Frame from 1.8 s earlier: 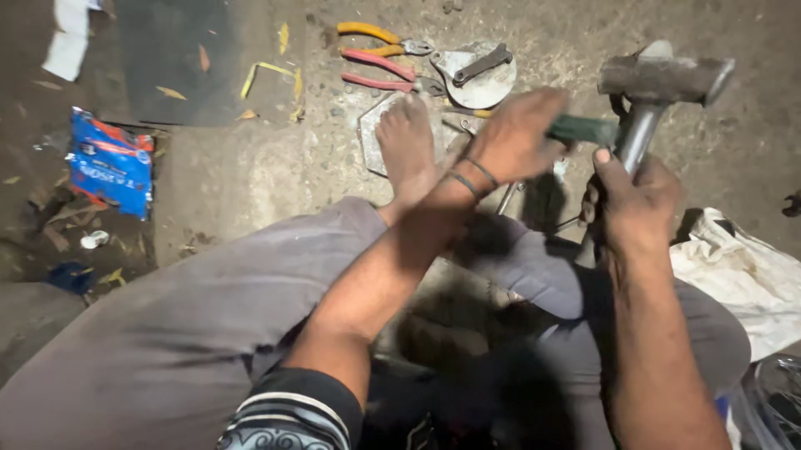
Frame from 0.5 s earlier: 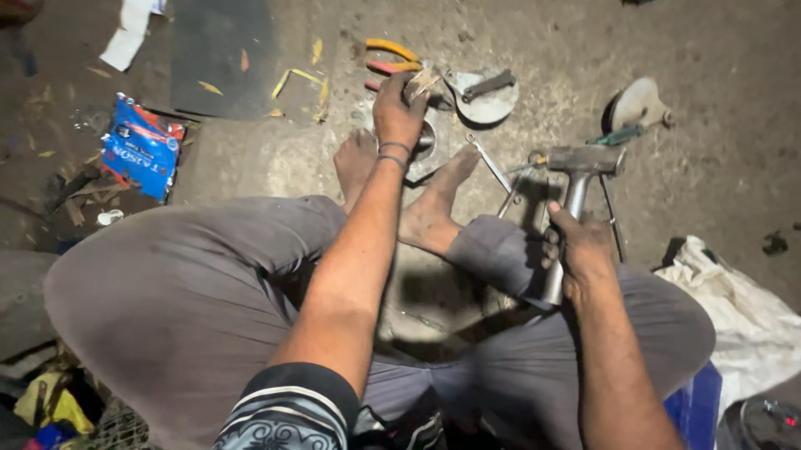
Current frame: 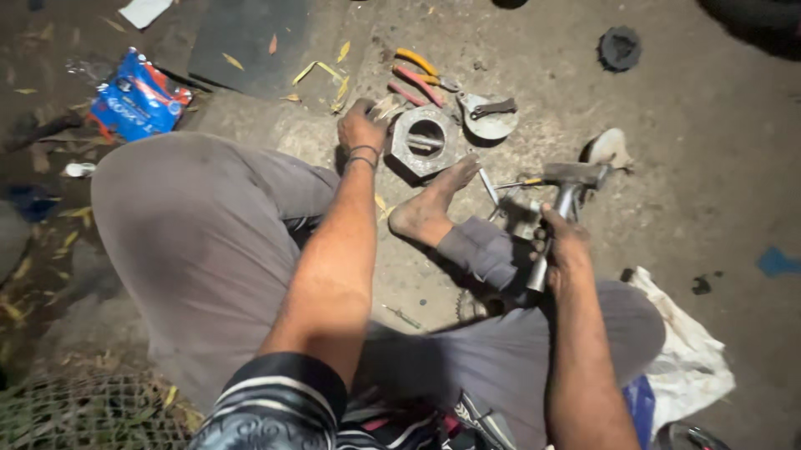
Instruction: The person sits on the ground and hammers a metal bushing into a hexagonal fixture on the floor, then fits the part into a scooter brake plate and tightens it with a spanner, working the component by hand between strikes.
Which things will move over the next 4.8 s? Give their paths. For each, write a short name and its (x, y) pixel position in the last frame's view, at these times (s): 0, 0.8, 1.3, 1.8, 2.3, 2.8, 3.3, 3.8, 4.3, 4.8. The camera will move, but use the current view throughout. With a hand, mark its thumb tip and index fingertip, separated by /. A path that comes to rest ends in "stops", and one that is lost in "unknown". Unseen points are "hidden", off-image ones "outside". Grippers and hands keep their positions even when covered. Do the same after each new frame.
steel hammer: (562, 206) (513, 181) (464, 152) (422, 138) (457, 94) (436, 141) (404, 150) (425, 165) stops
small metal shoe part with tan lining: (387, 110) (396, 139) (386, 137) (388, 139) (393, 139) (395, 136) (387, 139) (387, 137) (390, 137) (386, 127)
left hand: (382, 107)/(374, 90) (383, 134)/(396, 111) (397, 131)/(378, 121) (391, 135)/(387, 123) (387, 129)/(387, 119) (376, 129)/(387, 115) (373, 135)/(380, 123) (381, 137)/(386, 119) (384, 139)/(391, 119) (384, 133)/(380, 113)
right hand: (541, 203)/(539, 214) (491, 201)/(512, 215) (445, 178)/(459, 176) (394, 140)/(415, 152) (416, 105)/(432, 112) (401, 145)/(411, 163) (376, 157)/(435, 97) (393, 170)/(402, 181) (396, 172)/(404, 183) (399, 175)/(404, 186)

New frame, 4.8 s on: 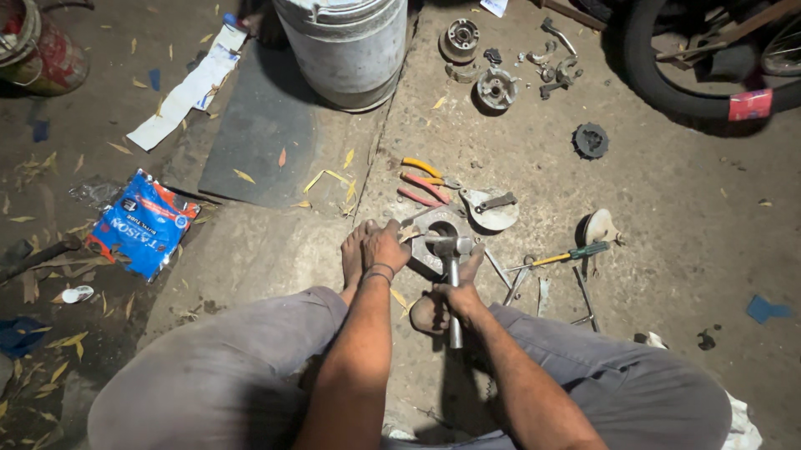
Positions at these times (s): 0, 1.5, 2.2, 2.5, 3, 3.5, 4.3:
steel hammer: (452, 267) (457, 270) (458, 270) (458, 269) (462, 270) (531, 260) (500, 245)
small metal shoe part with tan lining: (409, 233) (424, 221) (423, 222) (421, 224) (423, 231) (424, 244) (421, 245)
left hand: (407, 238)/(403, 220) (434, 223)/(428, 199) (434, 225)/(427, 200) (431, 224)/(425, 200) (425, 236)/(425, 215) (420, 248)/(418, 227) (405, 244)/(413, 231)
right hand: (426, 276)/(431, 285) (431, 275)/(432, 286) (432, 276)/(432, 285) (429, 273)/(431, 286) (430, 271)/(435, 281) (493, 252)/(494, 266) (455, 239)/(465, 249)

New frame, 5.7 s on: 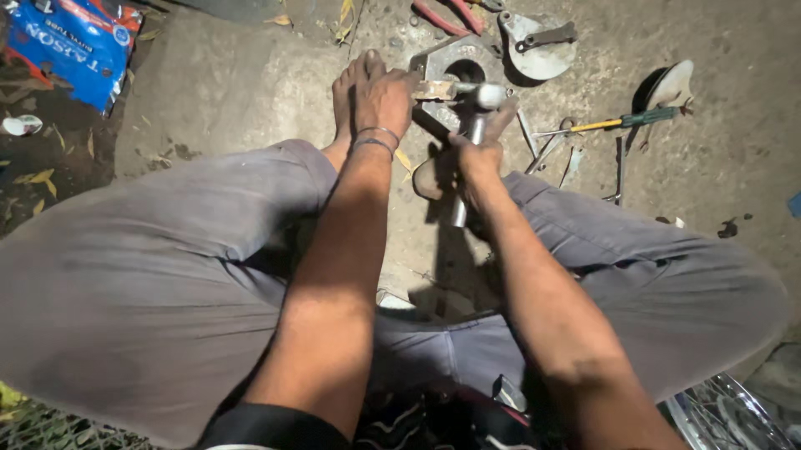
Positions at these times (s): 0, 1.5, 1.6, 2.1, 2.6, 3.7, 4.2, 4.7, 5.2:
steel hammer: (477, 122) (537, 119) (464, 122) (463, 121) (531, 109) (507, 110) (511, 88) (507, 77) (479, 110)
left hand: (413, 82)/(422, 68) (404, 85)/(410, 80) (401, 84)/(406, 77) (408, 78)/(406, 74) (411, 77)/(405, 74) (406, 83)/(407, 72) (417, 90)/(427, 74) (414, 94)/(420, 73) (435, 95)/(433, 70)
right hand: (446, 104)/(462, 115) (462, 86)/(537, 59) (428, 109)/(512, 60) (431, 106)/(527, 64) (462, 78)/(475, 106) (448, 95)/(513, 79) (458, 85)/(471, 73) (455, 86)/(482, 104) (438, 105)/(500, 81)

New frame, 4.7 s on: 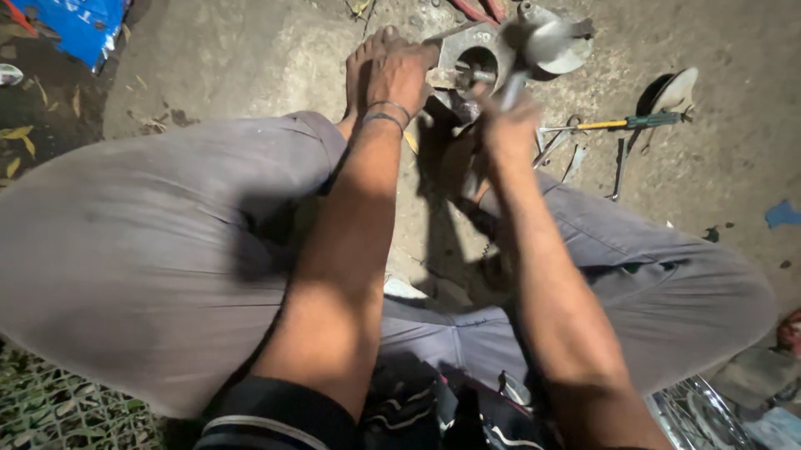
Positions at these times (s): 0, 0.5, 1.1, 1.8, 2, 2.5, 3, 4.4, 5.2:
steel hammer: (526, 65) (495, 95) (544, 117) (513, 125) (514, 129) (521, 120) stops
red-handled pliers: (479, 10) (479, 10) (479, 10) (479, 10) (479, 10) (479, 10) outside outside (526, 127)
small metal shoe part with tan lining: (443, 79) (447, 80) (432, 57) (422, 61) (414, 55) (399, 65) (398, 56) (576, 41) (506, 32)
left hand: (425, 77)/(433, 56) (446, 80)/(446, 53) (450, 55)/(440, 33) (425, 28)/(430, 35) (399, 17)/(402, 17) (400, 31)/(401, 35) (392, 12)/(398, 47) (573, 107)/(582, 44) outside/(546, 2)
right hand: (470, 71)/(494, 92) (452, 88)/(516, 69) (511, 95)/(512, 105) (493, 102)/(508, 108) (490, 104)/(508, 115) outside outside (746, 190)/(763, 152) (496, 182)/(507, 144)

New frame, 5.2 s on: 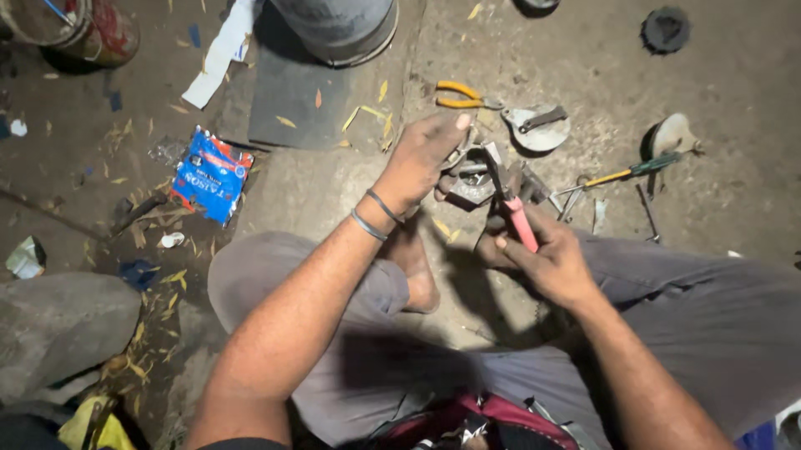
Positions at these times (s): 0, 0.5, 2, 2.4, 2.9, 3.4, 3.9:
red-handled pliers: (511, 200) (513, 204) (524, 204) (510, 211) (512, 225) (529, 205) (535, 196)
small metal shoe part with tan lining: (458, 150) (463, 153) (480, 160) (482, 160) (483, 166) (477, 148) (483, 155)
left hand: (467, 116)/(482, 127) (475, 137)/(473, 145) (488, 183)/(492, 146) (469, 171)/(483, 144) (478, 181)/(488, 153) (483, 174)/(481, 138) (487, 182)/(505, 130)
right hand: (497, 244)/(499, 215) (513, 239)/(517, 213) (519, 234)/(526, 217) (512, 247)/(520, 229) (511, 252)/(513, 247) (528, 236)/(535, 208) (544, 241)/(543, 197)

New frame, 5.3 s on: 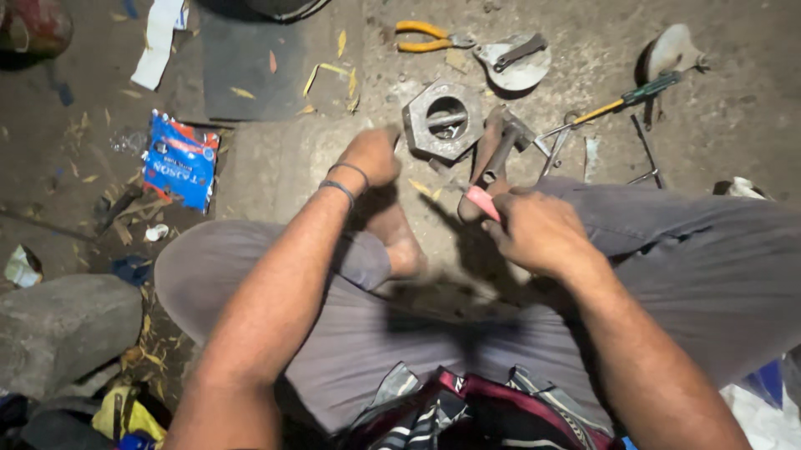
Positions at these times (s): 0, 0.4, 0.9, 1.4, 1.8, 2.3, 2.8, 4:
red-handled pliers: (473, 194) (461, 234) (457, 229) (464, 228) (462, 225) (460, 214) (527, 144) (492, 157)
small metal shoe part with tan lining: (396, 135) hidden hidden hidden hidden (484, 41) (417, 61) (427, 91)
left hand: (391, 159)/(394, 141) (461, 57)/(431, 2) (449, 132)/(446, 133) (451, 129)/(445, 135) (450, 128)/(451, 129) (467, 39)/(469, 26) (403, 42)/(420, 37) (418, 75)/(431, 70)
right hand: (489, 229)/(499, 215) (481, 261)/(495, 254) (481, 252)/(480, 249) (482, 253)/(460, 231) (485, 244)/(491, 245) (494, 243)/(492, 235) (516, 202)/(516, 163) (491, 193)/(505, 179)

